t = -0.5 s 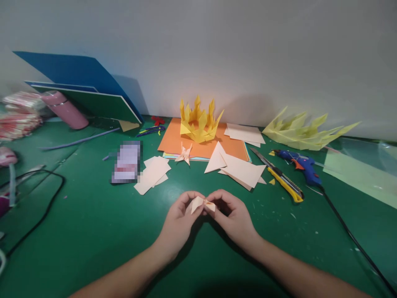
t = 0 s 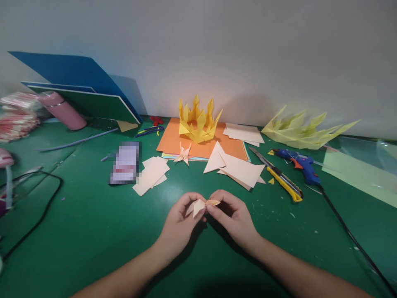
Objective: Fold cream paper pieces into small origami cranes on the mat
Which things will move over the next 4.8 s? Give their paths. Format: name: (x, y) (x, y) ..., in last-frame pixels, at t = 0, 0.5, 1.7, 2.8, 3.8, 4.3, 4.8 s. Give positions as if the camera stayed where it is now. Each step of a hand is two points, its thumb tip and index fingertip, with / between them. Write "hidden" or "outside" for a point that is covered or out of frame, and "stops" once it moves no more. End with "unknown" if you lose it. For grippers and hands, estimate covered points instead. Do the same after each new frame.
cream origami crane: (203, 205) (205, 204) (196, 199) (198, 202) (203, 204) stops
left hand: (212, 206)/(205, 205) (207, 204)/(205, 212) (204, 203)/(194, 192) (206, 205)/(196, 199) (208, 204)/(198, 197) (208, 205)/(196, 197) (207, 206)/(194, 196)
right hand: (208, 206)/(212, 212) (210, 203)/(213, 217) (202, 207)/(211, 217) (206, 211)/(205, 212) (205, 207)/(214, 199) (204, 210)/(210, 202) (204, 203)/(206, 209)

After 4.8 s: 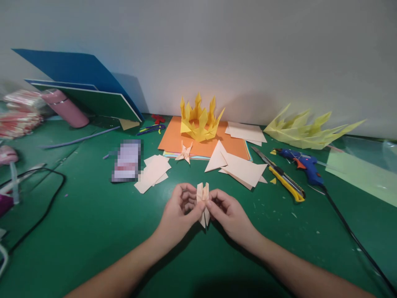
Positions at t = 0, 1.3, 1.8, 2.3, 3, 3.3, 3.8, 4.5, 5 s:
left hand: (208, 204)/(195, 194) (205, 210)/(197, 196) (206, 213)/(199, 197) (206, 204)/(197, 195) (205, 207)/(197, 192) (204, 201)/(195, 192) (208, 205)/(197, 192) (210, 205)/(199, 194) (206, 200)/(198, 196)

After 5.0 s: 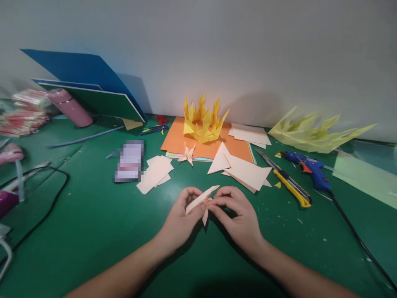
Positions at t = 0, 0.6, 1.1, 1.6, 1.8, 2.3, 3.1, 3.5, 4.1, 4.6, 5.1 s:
cream origami crane: (203, 202) (206, 201) (205, 202) (207, 200) (207, 202) (206, 208) (205, 208) (204, 208) (202, 210) (202, 211) (202, 216)
left hand: (210, 202)/(201, 198) (215, 207)/(206, 197) (214, 204)/(203, 196) (212, 204)/(204, 197) (214, 205)/(204, 198) (209, 202)/(203, 201) (209, 211)/(207, 206) (203, 208)/(208, 211) (201, 210)/(201, 217) (200, 207)/(197, 212) (201, 208)/(201, 216)

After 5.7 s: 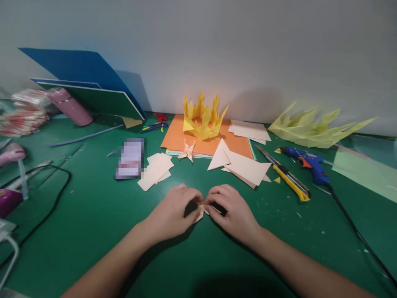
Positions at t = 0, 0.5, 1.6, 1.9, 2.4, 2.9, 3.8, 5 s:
cream origami crane: (202, 210) (202, 210) (201, 208) (202, 207) (203, 205) (202, 205) (205, 208) (196, 146)
left hand: (201, 210)/(202, 207) (199, 206)/(202, 208) (200, 205)/(198, 208) (199, 204)/(198, 208) (201, 205)/(199, 208) (199, 205)/(198, 208) (196, 202)/(198, 208) (197, 160)/(193, 153)
right hand: (206, 204)/(206, 209) (205, 203)/(206, 209) (205, 205)/(205, 211) (207, 204)/(207, 207) (210, 205)/(209, 205) (208, 203)/(209, 206) (206, 203)/(207, 207) (233, 176)/(229, 173)

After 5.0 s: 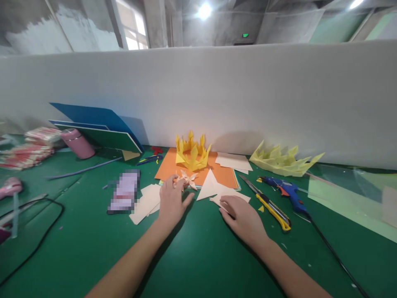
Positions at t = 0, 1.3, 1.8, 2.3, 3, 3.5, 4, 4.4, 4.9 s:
cream paper sheet: (231, 196) (206, 245) (198, 230) (194, 221) (199, 225) (205, 223) (204, 229) stops
left hand: (190, 191)/(187, 185) (199, 230)/(202, 219) (188, 210)/(178, 206) (188, 211)/(186, 205) (192, 223)/(190, 211) (192, 224)/(198, 226) (201, 232)/(192, 221) (204, 232)/(198, 227) (201, 232)/(194, 228)
right hand: (223, 207)/(220, 204) (208, 227)/(202, 229) (210, 225)/(203, 210) (216, 233)/(193, 229) (207, 224)/(205, 231) (209, 219)/(216, 228) (206, 229)/(209, 209) (204, 230)/(199, 227) (203, 228)/(200, 226)

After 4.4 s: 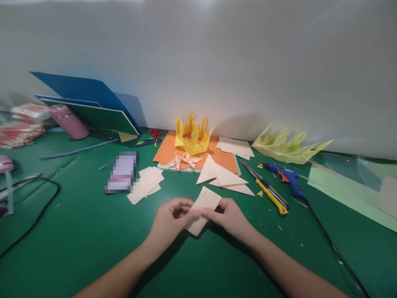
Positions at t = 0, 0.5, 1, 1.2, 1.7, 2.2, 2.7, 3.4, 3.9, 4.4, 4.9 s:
cream paper sheet: (202, 210) (203, 210) (204, 210) (203, 209) (202, 214) (203, 215) (202, 215) (202, 217) (201, 216) (195, 215) (194, 214)
left hand: (200, 214)/(194, 209) (198, 214)/(190, 209) (194, 211)/(184, 213) (195, 212)/(182, 212) (200, 218)/(193, 213) (196, 217)/(199, 218) (193, 217)/(200, 213) (192, 219)/(201, 211) (187, 222)/(199, 208) (181, 222)/(195, 208) (179, 221)/(193, 206)
right hand: (200, 212)/(196, 209) (200, 210)/(197, 208) (201, 207)/(199, 208) (200, 208)/(199, 208) (203, 202)/(205, 208) (204, 199)/(212, 211) (204, 200)/(212, 211) (204, 201)/(212, 212) (206, 200)/(210, 201) (202, 208)/(203, 213) (195, 235)/(201, 240)

